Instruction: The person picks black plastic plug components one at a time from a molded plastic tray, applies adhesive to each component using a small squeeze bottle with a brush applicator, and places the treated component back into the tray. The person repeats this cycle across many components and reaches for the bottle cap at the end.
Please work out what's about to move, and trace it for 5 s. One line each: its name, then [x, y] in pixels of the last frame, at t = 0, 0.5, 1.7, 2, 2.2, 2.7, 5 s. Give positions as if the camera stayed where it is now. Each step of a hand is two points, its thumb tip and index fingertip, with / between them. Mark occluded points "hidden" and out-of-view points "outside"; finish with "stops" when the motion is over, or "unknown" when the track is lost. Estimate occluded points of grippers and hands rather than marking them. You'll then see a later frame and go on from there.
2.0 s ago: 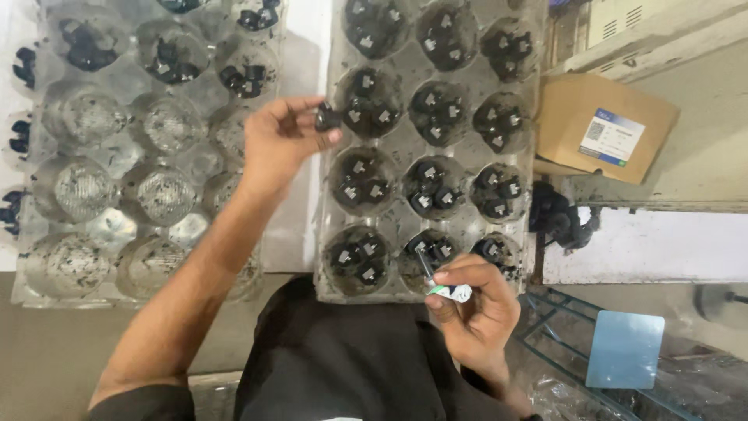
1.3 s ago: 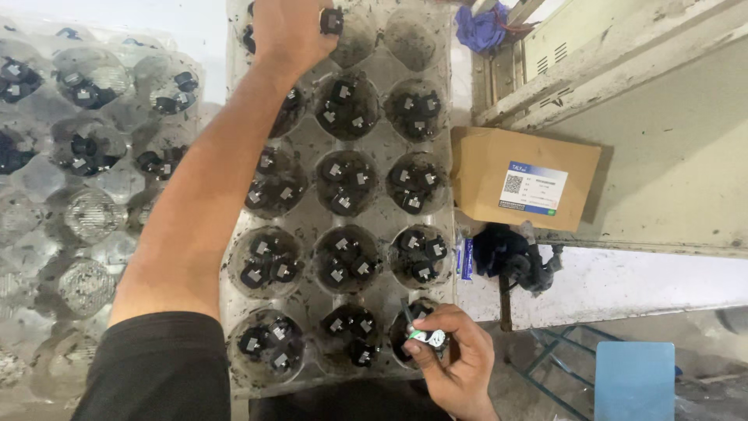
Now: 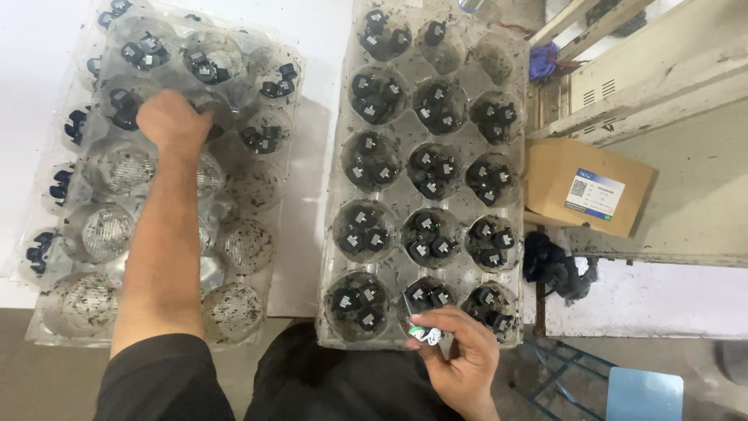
small adhesive tube with dark nozzle: [422, 332] [402, 345] [367, 388] [369, 393] [369, 396] [384, 396] [517, 322]
black plastic plug component: [206, 115] [205, 154] [325, 338] [329, 339] [328, 339] [333, 345] hidden
left hand: [214, 110]/[181, 113] [217, 159]/[195, 148] [320, 354]/[339, 309] [331, 358]/[344, 312] [331, 360]/[344, 314] [339, 370]/[353, 319] unknown
right hand: [411, 334]/[420, 319] [391, 346]/[395, 330] [355, 386]/[359, 379] [353, 392]/[358, 384] [354, 395]/[359, 388] [373, 390]/[374, 384] [512, 327]/[511, 319]

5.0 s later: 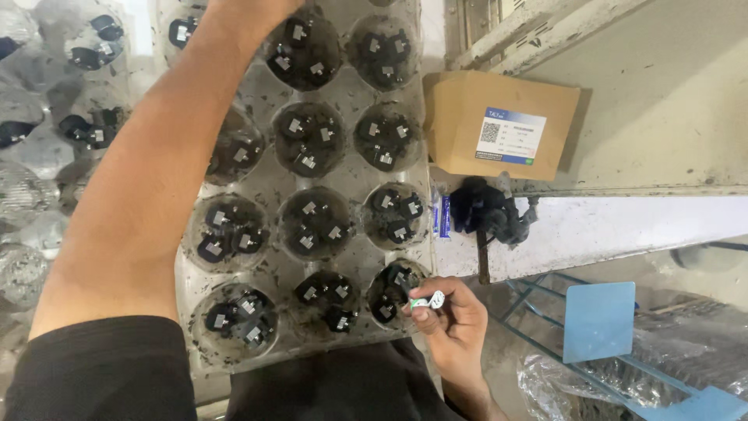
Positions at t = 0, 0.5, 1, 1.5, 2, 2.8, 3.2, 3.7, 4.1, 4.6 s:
small adhesive tube with dark nozzle: [424, 301] [398, 289] [338, 304] [308, 327] [282, 338] outside [166, 420] [183, 415] [190, 415] [215, 413]
black plastic plug component: outside outside outside outside outside [86, 366] [99, 375] [106, 372] [125, 364] [139, 383]
right hand: [417, 309]/[419, 296] [390, 297]/[394, 284] [328, 314]/[333, 299] [295, 337]/[303, 319] [268, 349]/[278, 329] outside/[148, 412] [159, 417]/[154, 414] [192, 401]/[160, 416] [197, 399]/[171, 411] [203, 415]/[204, 397]

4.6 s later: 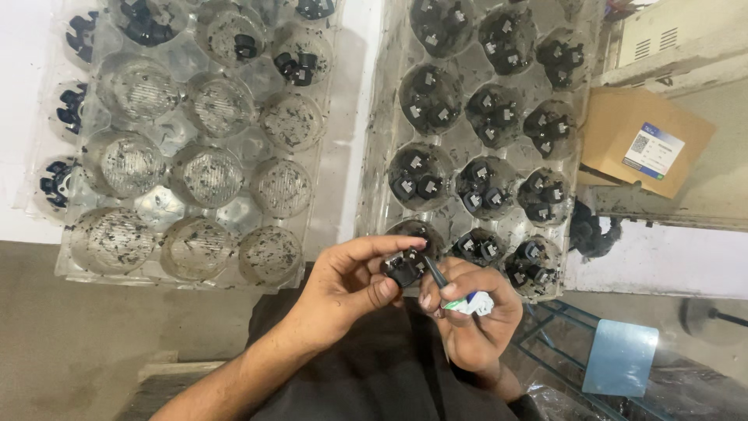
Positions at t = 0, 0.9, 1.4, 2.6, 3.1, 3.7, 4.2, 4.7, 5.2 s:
small adhesive tube with dark nozzle: [462, 303] [450, 312] [466, 288] [594, 266] [606, 273] [526, 259] [483, 288] [466, 282] [438, 295]
black plastic plug component: [403, 267] [408, 281] [420, 259] outside stops
black plastic plug component: [245, 47] [245, 47] [245, 47] [245, 47] [245, 47] [245, 47] [250, 47] [258, 62] [377, 250]
left hand: [395, 286]/[412, 246] [399, 293]/[422, 268] [404, 267]/[422, 243] outside outside outside [261, 43]/[226, 31] [262, 69]/[255, 51] [382, 258]/[379, 227]
right hand: [450, 303]/[448, 291] [441, 303]/[440, 303] [464, 292]/[460, 284] [599, 269]/[583, 261] [609, 277]/[594, 266] [522, 262]/[515, 245] [465, 288]/[471, 273] [452, 282]/[458, 269] [425, 295]/[426, 285]

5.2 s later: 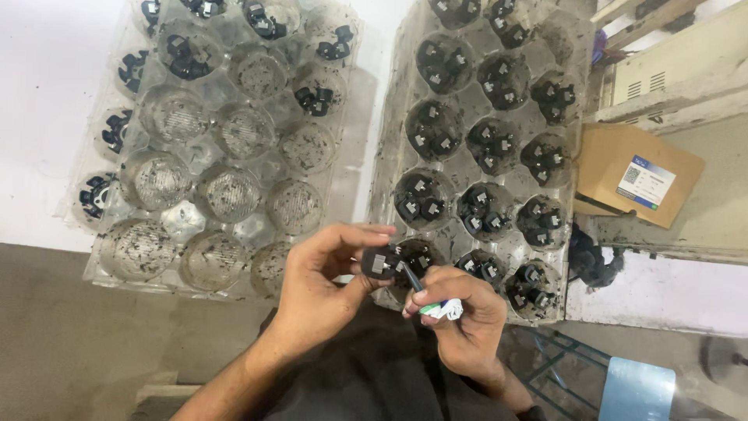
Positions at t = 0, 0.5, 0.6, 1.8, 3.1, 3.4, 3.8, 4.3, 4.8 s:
small adhesive tube with dark nozzle: [435, 308] [429, 321] [430, 324] [443, 318] [450, 319] [436, 304] [445, 354] [444, 359] [443, 363]
black plastic plug component: [379, 263] [388, 276] [389, 277] [395, 277] [405, 290] [396, 277] [399, 283] [405, 296] [407, 300]
left hand: [383, 272]/[381, 242] [372, 291]/[395, 251] [371, 293]/[398, 252] [398, 298]/[407, 253] [390, 294]/[418, 281] [388, 283]/[410, 264] [406, 300]/[406, 256] [406, 308]/[409, 268] [405, 311]/[412, 271]
right hand: [423, 307]/[424, 298] [420, 315]/[417, 318] [421, 314]/[418, 320] [428, 314]/[429, 310] [437, 315]/[439, 317] [432, 303]/[432, 301] [435, 347]/[434, 343] [428, 349]/[430, 350] [433, 355]/[430, 351]

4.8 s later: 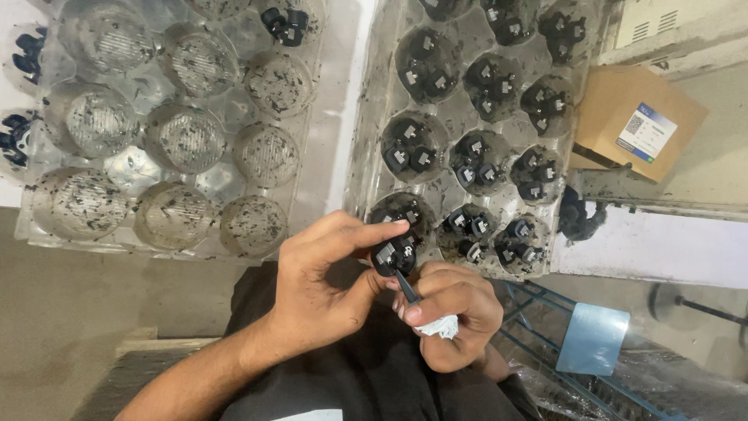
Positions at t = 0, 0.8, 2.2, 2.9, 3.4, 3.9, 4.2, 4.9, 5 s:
small adhesive tube with dark nozzle: [430, 323] [479, 286] [609, 245] [520, 224] [473, 248] [481, 237] [448, 270] [425, 273] [425, 272]
black plastic plug component: [393, 256] [387, 145] outside stops
black plastic plug component: [274, 19] [274, 19] [274, 19] [274, 19] outside [304, 134] [352, 186] [374, 210] [375, 211]
left hand: [389, 268]/[399, 224] [390, 162]/[386, 125] outside outside outside [298, 143]/[301, 106] [354, 211]/[357, 151] [361, 229]/[387, 174] [359, 231]/[389, 176]
right hand: [419, 314]/[417, 311] [473, 291]/[464, 280] [610, 247]/[603, 234] [506, 225]/[510, 212] [462, 247]/[466, 231] [480, 246]/[480, 221] [442, 269]/[432, 247] [411, 259]/[404, 263] [412, 259]/[404, 266]

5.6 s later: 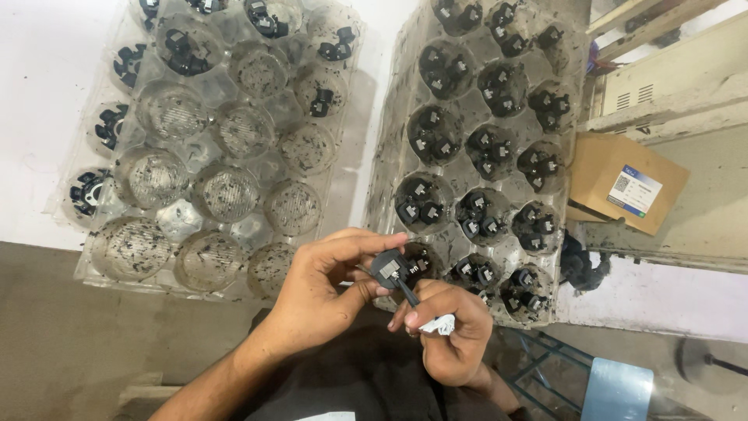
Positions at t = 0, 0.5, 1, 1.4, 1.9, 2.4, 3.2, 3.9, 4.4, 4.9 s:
small adhesive tube with dark nozzle: [431, 323] [434, 322] [456, 307] [454, 315] [449, 318] [447, 325] [529, 311] [587, 312] [584, 306] [546, 288]
black plastic plug component: [389, 268] [394, 264] [403, 266] [407, 279] [409, 290] [408, 294] [442, 168] hidden hidden [583, 67]
left hand: [372, 285]/[402, 241] [382, 284]/[406, 238] [394, 283]/[413, 248] [394, 288]/[417, 267] [399, 300]/[424, 280] [398, 303]/[424, 286] [435, 186]/[436, 152] [522, 69]/[528, 47] unknown
right hand: [419, 308]/[415, 318] [424, 307]/[418, 316] [440, 309]/[437, 297] [437, 320]/[458, 294] [440, 311]/[442, 307] [442, 322]/[440, 318] [530, 315]/[517, 307] [588, 312]/[577, 310] [585, 305]/[575, 302] [541, 290]/[532, 281]

